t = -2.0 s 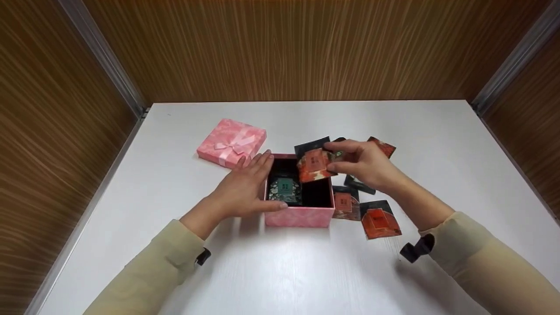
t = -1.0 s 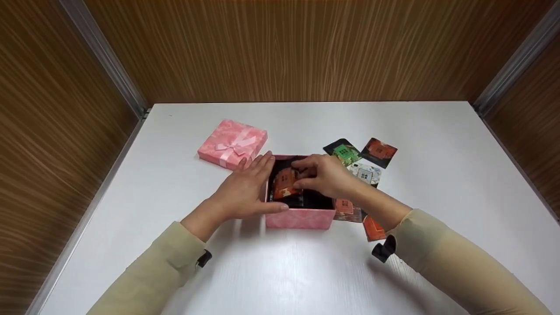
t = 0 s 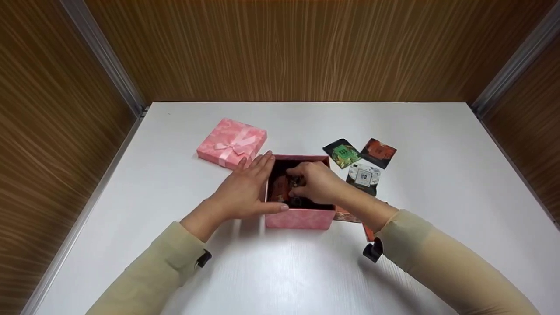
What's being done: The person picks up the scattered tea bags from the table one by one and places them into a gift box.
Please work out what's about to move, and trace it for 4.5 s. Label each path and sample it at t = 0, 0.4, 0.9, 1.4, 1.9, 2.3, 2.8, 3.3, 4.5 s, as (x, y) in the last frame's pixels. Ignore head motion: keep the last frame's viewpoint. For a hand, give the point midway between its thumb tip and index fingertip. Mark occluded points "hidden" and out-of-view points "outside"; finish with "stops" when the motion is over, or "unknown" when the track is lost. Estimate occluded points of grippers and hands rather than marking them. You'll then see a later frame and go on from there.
dark red and black tea bag: (378, 153) (378, 153) (378, 153) (378, 153) (378, 153) (377, 152) (378, 152) (377, 152) (389, 147)
right hand: (293, 180) (295, 178) (312, 155) (370, 126) (394, 134) (389, 144) (387, 147) (387, 148) (399, 139)

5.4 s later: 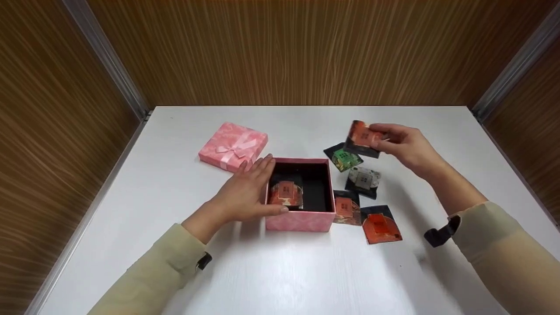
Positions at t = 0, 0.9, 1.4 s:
dark red and black tea bag: (365, 139) (305, 170) (294, 182)
right hand: (376, 134) (315, 164) (304, 173)

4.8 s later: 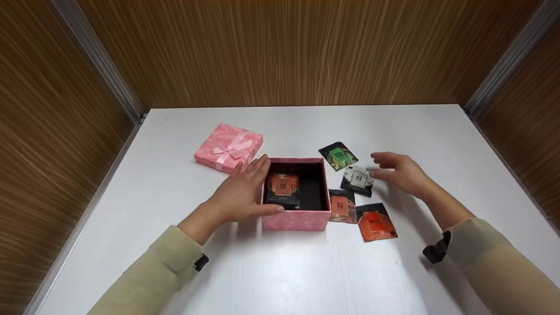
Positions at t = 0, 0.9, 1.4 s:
right hand: (374, 163) (367, 173) (368, 175)

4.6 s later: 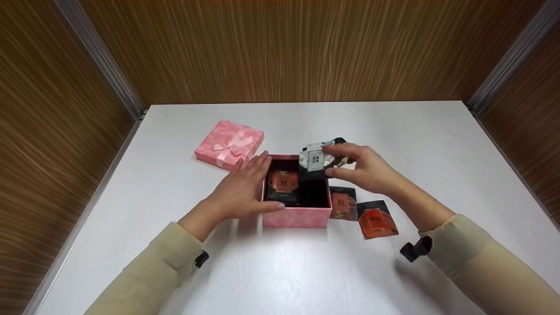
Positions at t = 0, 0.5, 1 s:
white and black tea bag: (316, 162) (297, 173) (284, 178)
right hand: (330, 159) (307, 169) (294, 174)

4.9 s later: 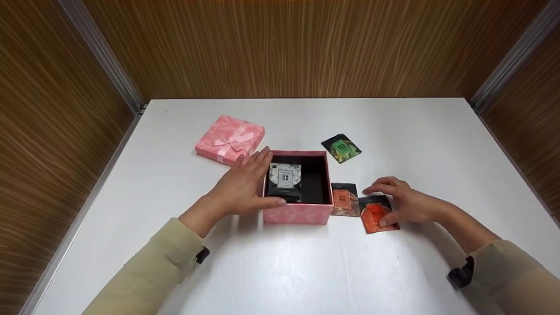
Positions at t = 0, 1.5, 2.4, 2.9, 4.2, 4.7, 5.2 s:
bright orange and black tea bag: (378, 214) (379, 199) (385, 187) (379, 160) (301, 171) (286, 173) (285, 177)
right hand: (375, 206) (377, 194) (391, 169) (383, 150) (307, 164) (294, 170) (295, 177)

